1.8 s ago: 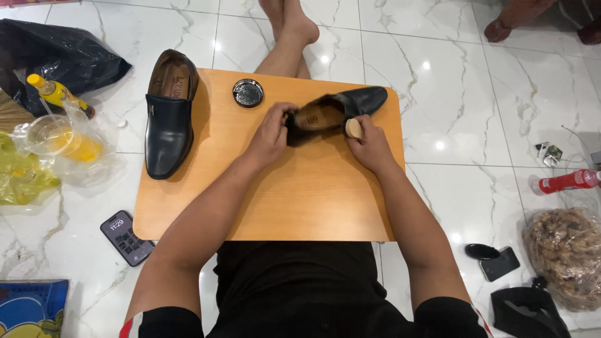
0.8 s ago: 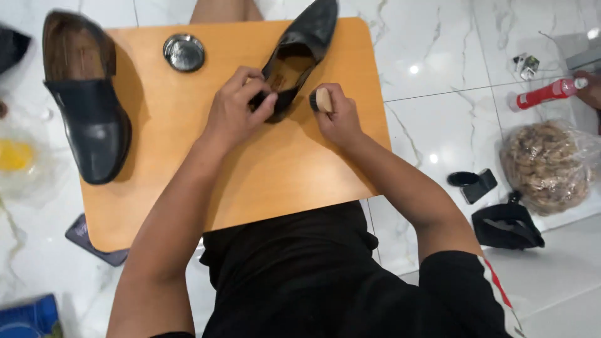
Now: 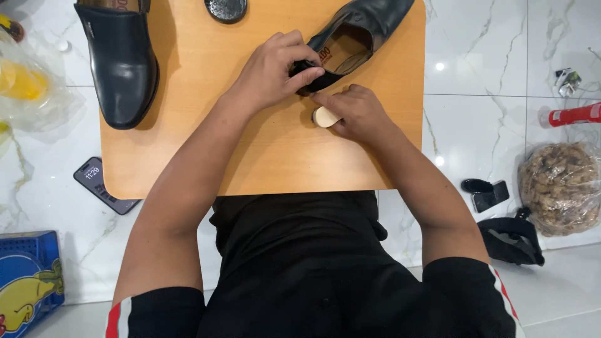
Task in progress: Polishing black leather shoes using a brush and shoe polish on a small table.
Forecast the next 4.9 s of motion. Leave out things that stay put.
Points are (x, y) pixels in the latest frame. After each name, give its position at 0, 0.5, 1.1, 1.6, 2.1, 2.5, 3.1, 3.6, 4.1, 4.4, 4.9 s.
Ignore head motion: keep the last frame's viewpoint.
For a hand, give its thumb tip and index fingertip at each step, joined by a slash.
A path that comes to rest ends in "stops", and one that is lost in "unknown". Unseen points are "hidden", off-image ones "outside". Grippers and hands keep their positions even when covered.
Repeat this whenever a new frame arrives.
black leather shoe: (351, 39) (353, 33) (344, 28) (339, 28) (341, 37) (353, 39) (343, 32) (350, 37) stops
small wooden shoe brush: (326, 116) (339, 112) (313, 133) (295, 126) (303, 128) (353, 94) (344, 116) (358, 123) (358, 116) (357, 110) (362, 118)
left hand: (318, 72)/(316, 67) (323, 77)/(319, 68) (316, 67)/(320, 60) (319, 77)/(322, 71) (321, 77)/(319, 78) (324, 91)/(310, 72) (311, 61)/(294, 68) (318, 70)/(299, 69) (317, 68)/(298, 68) (318, 67)/(299, 65) (320, 72)/(300, 67)
right hand: (329, 116)/(314, 95) (340, 112)/(330, 92) (306, 126)/(301, 107) (296, 125)/(293, 102) (299, 122)/(303, 110) (354, 96)/(348, 88) (332, 101)/(328, 92) (332, 111)/(339, 114) (332, 115)/(336, 115) (333, 110)/(334, 114) (338, 114)/(343, 117)

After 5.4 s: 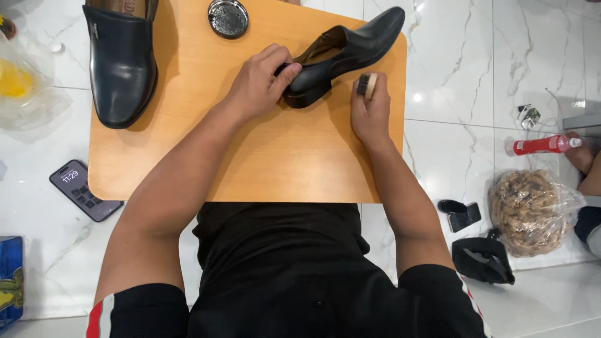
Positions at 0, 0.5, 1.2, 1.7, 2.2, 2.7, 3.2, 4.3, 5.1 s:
black leather shoe: (340, 56) (339, 46) (334, 68) stops
small wooden shoe brush: (367, 85) (354, 83) (356, 77) (349, 83) (355, 94) (326, 113) (332, 115) (360, 76) (354, 61)
left hand: (298, 66)/(288, 71) (287, 59)/(297, 55) (289, 59)/(290, 51) (286, 54)/(290, 53) (287, 55)/(289, 52) (289, 57)/(290, 53) (290, 60)/(290, 54) stops
right hand: (356, 83)/(359, 82) (351, 97)/(363, 69) (356, 88)/(364, 66) (347, 94)/(357, 72) (347, 101)/(351, 87) (333, 106)/(323, 87) (336, 109)/(327, 90) (358, 90)/(374, 65) (352, 77)/(361, 58)

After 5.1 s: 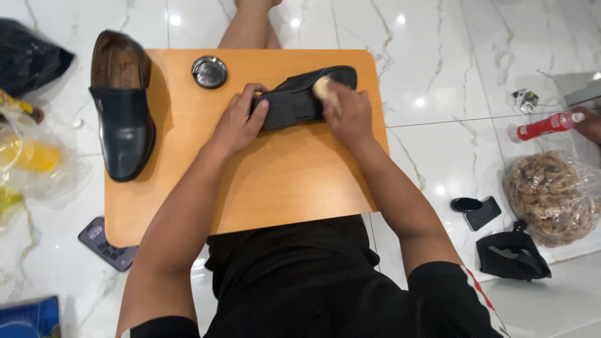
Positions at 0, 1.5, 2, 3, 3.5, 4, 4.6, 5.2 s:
black leather shoe: (303, 98) (315, 89) (301, 87) (303, 82) (305, 83) (309, 86) stops
small wooden shoe brush: (324, 90) (358, 65) (345, 72) (339, 71) (336, 74) (350, 76) (287, 123) (288, 110)
left hand: (266, 103)/(265, 94) (290, 126)/(282, 83) (289, 116)/(266, 81) (289, 104)/(264, 79) (293, 108)/(268, 81) (294, 134)/(273, 78) (293, 135)/(280, 90) (295, 132)/(281, 89)
right hand: (325, 104)/(329, 86) (357, 78)/(364, 58) (346, 91)/(349, 65) (336, 94)/(338, 68) (332, 100)/(333, 72) (348, 93)/(348, 69) (295, 145)/(288, 129) (295, 133)/(290, 118)

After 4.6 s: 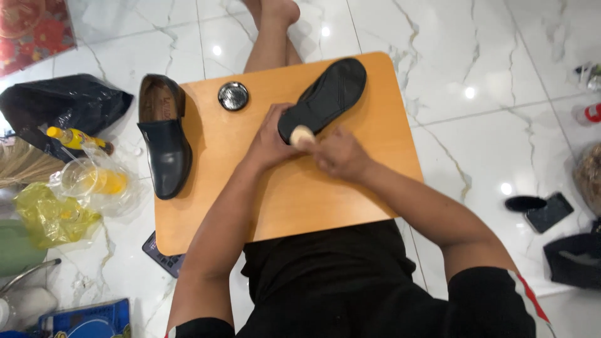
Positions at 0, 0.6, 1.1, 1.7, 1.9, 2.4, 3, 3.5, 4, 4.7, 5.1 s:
black leather shoe: (322, 100) (323, 99) (323, 100) (322, 99) (324, 99) (322, 99) (321, 99) (322, 105) (324, 105) (327, 112) (329, 109)
small wooden shoe brush: (303, 138) (303, 125) (307, 126) (324, 116) (302, 138) (303, 137) (303, 138) (296, 149) (298, 139) (344, 100) (342, 114)
left hand: (312, 148)/(296, 108) (312, 145)/(296, 106) (312, 145)/(295, 108) (312, 144)/(294, 107) (308, 145)/(293, 107) (310, 143)/(291, 106) (308, 145)/(293, 106) (307, 150)/(293, 112) (306, 159)/(299, 117) (308, 158)/(305, 119) (310, 156)/(308, 120)
right hand: (313, 157)/(304, 143) (312, 146)/(306, 133) (318, 144)/(306, 125) (333, 133)/(320, 112) (313, 153)/(297, 137) (319, 150)/(300, 137) (317, 149)/(300, 138) (308, 161)/(290, 151) (305, 157)/(296, 143) (351, 113)/(353, 88) (347, 127)/(341, 107)

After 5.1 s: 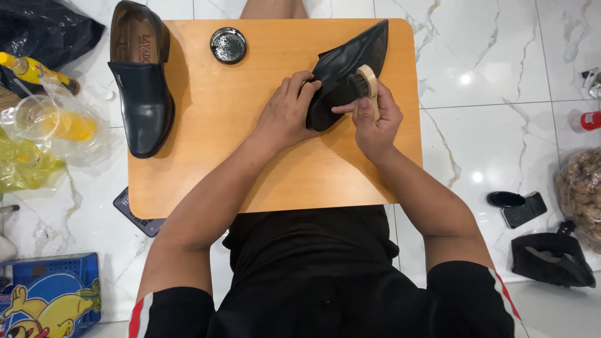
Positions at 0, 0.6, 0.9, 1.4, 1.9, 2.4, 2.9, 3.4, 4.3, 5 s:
small wooden shoe brush: (364, 83) (369, 76) (373, 66) (373, 73) (359, 116) (344, 125) (347, 118) (349, 117) (347, 114) (328, 106)
right hand: (368, 99)/(365, 75) (374, 92)/(360, 74) (379, 83)/(363, 81) (378, 90)/(366, 79) (343, 100)/(355, 109) (330, 112)/(328, 103) (333, 110)/(331, 105) (333, 108)/(330, 100) (332, 108)/(329, 105) (331, 112)/(324, 88)

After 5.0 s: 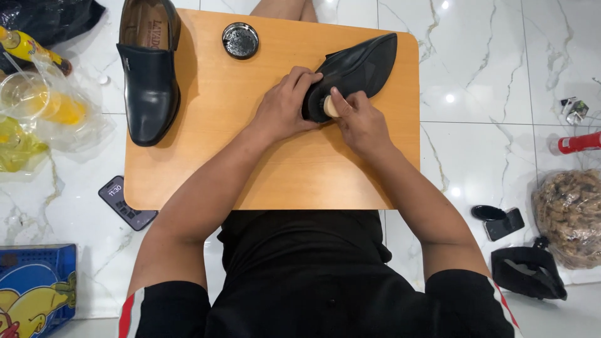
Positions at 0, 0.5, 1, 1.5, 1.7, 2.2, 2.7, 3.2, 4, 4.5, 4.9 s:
black leather shoe: (349, 76) (350, 71) (348, 71) (343, 69) (341, 65) (340, 79) (334, 75) (334, 77) (333, 82) (338, 81) (342, 82)
small wooden shoe brush: (332, 106) (332, 88) (345, 80) (341, 87) (332, 96) (336, 86) (356, 74) (377, 63) (379, 64) (392, 72) (366, 109)
left hand: (312, 121)/(319, 76) (312, 121)/(320, 75) (314, 119)/(318, 72) (328, 116)/(311, 74) (332, 114)/(306, 78) (304, 74)/(305, 93) (308, 82)/(299, 90) (320, 102)/(297, 96) (320, 102)/(298, 96) (325, 108)/(301, 97) (328, 118)/(306, 97)
right hand: (333, 113)/(329, 88) (338, 104)/(341, 75) (351, 94)/(350, 64) (342, 104)/(348, 72) (336, 113)/(337, 81) (339, 102)/(343, 72) (357, 88)/(364, 60) (376, 81)/(384, 54) (377, 82)/(396, 50) (385, 81)/(388, 77) (357, 96)/(356, 86)

